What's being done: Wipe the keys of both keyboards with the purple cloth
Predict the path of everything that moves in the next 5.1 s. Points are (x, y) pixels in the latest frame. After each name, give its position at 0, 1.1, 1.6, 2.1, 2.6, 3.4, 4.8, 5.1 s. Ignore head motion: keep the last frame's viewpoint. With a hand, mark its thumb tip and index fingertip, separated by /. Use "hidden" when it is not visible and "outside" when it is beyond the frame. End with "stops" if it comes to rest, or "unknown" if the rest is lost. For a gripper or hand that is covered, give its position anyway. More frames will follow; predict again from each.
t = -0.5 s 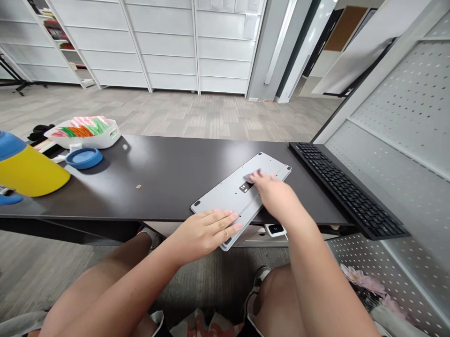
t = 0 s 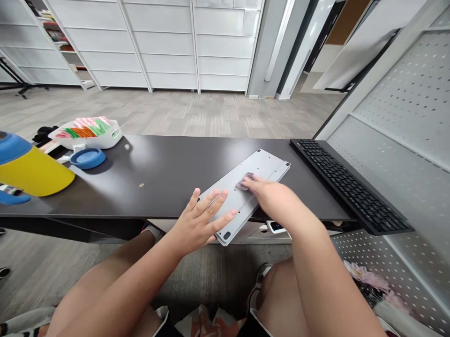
grey keyboard with round keys: (243, 192) (243, 190) (242, 190) (241, 190) (243, 177) (229, 188) stops
purple cloth: (246, 181) (297, 163) (260, 177) (217, 235) (253, 203) (303, 159) (256, 167) (235, 171)
left hand: (224, 227)/(235, 213) (216, 219)/(226, 197) (210, 220)/(227, 198) (213, 215)/(227, 192) (208, 208)/(212, 194) (179, 172)/(187, 180) (183, 173)/(190, 181) (184, 173)/(190, 182)
right hand: (258, 194)/(240, 186) (306, 165)/(303, 157) (274, 184)/(261, 176) (231, 251)/(213, 234) unknown

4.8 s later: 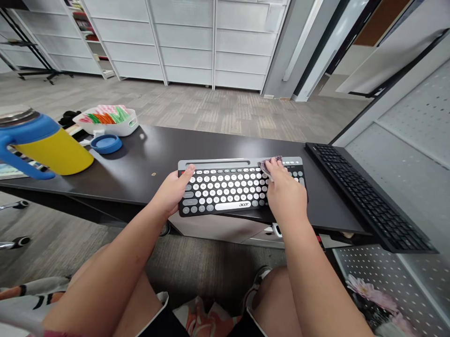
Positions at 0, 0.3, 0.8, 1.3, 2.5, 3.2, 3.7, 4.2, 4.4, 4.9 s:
purple cloth: (269, 167) (247, 168) (274, 170) (263, 169) (234, 174) (271, 176) (295, 168) (263, 171) (258, 172) (258, 172)
right hand: (275, 179)/(265, 162) (259, 184)/(242, 166) (280, 179)/(271, 164) (269, 183)/(260, 165) (246, 191)/(229, 175) (281, 179)/(271, 162) (300, 176)/(298, 164) (267, 182)/(259, 166) (263, 183)/(255, 167) (262, 183)/(254, 167)

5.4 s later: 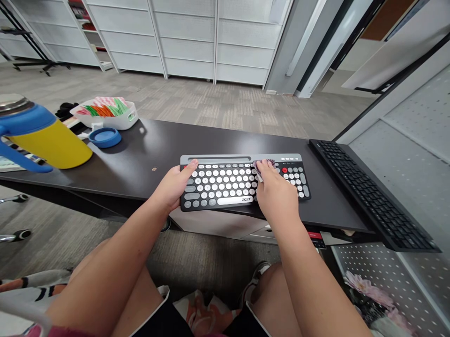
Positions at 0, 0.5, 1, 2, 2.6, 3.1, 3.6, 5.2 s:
purple cloth: (261, 168) (261, 169) (261, 169) (261, 168) (261, 168) (261, 168) (261, 169) (332, 161)
right hand: (264, 179)/(257, 163) (265, 180)/(257, 163) (264, 180)/(257, 163) (264, 180)/(257, 163) (262, 180)/(257, 163) (261, 180)/(256, 162) (261, 180)/(257, 163) (329, 163)/(329, 151)

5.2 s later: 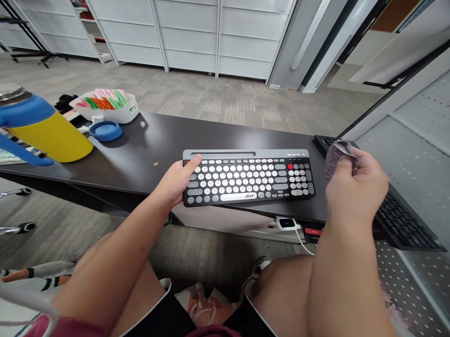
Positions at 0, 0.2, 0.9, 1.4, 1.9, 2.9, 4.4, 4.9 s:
purple cloth: (339, 157) (292, 157) (220, 186) (310, 158) (231, 173) (301, 159) (296, 160) (287, 159)
right hand: (336, 159)/(336, 147) (298, 164)/(293, 152) (237, 189)/(219, 176) (317, 164)/(313, 154) (238, 187)/(222, 172) (308, 168)/(306, 157) (310, 163)/(309, 150) (291, 168)/(287, 156)

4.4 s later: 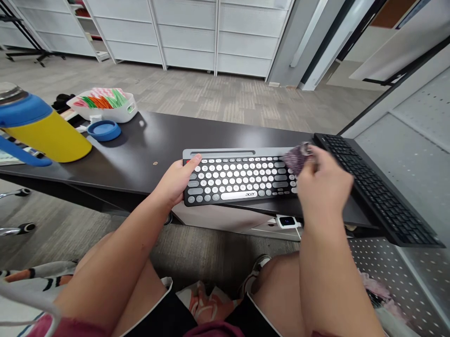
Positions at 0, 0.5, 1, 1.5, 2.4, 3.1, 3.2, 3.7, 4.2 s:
purple cloth: (297, 158) (287, 158) (266, 163) (257, 165) (265, 163) (269, 163) (269, 163) (264, 163) (248, 168)
right hand: (310, 162)/(309, 149) (291, 167)/(287, 154) (266, 174)/(258, 158) (267, 174)/(257, 159) (269, 173)/(261, 159) (275, 171)/(266, 157) (276, 171)/(269, 157) (269, 173)/(259, 159) (253, 180)/(240, 165)

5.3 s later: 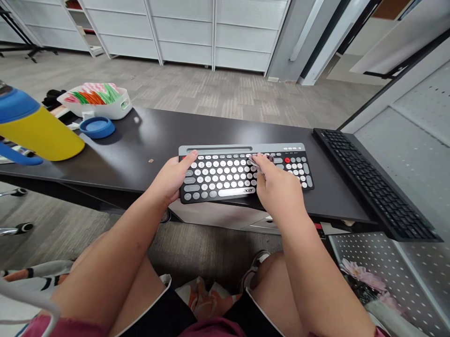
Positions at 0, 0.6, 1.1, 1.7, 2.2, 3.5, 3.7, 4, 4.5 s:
purple cloth: (257, 161) (255, 162) (254, 163) (254, 164) (253, 163) (253, 164) (252, 164) (243, 165) (231, 174)
right hand: (262, 172)/(253, 157) (259, 174)/(248, 159) (262, 173)/(251, 158) (260, 174)/(250, 159) (257, 174)/(247, 160) (255, 175)/(245, 161) (256, 175)/(244, 161) (249, 179)/(233, 163) (241, 185)/(223, 175)

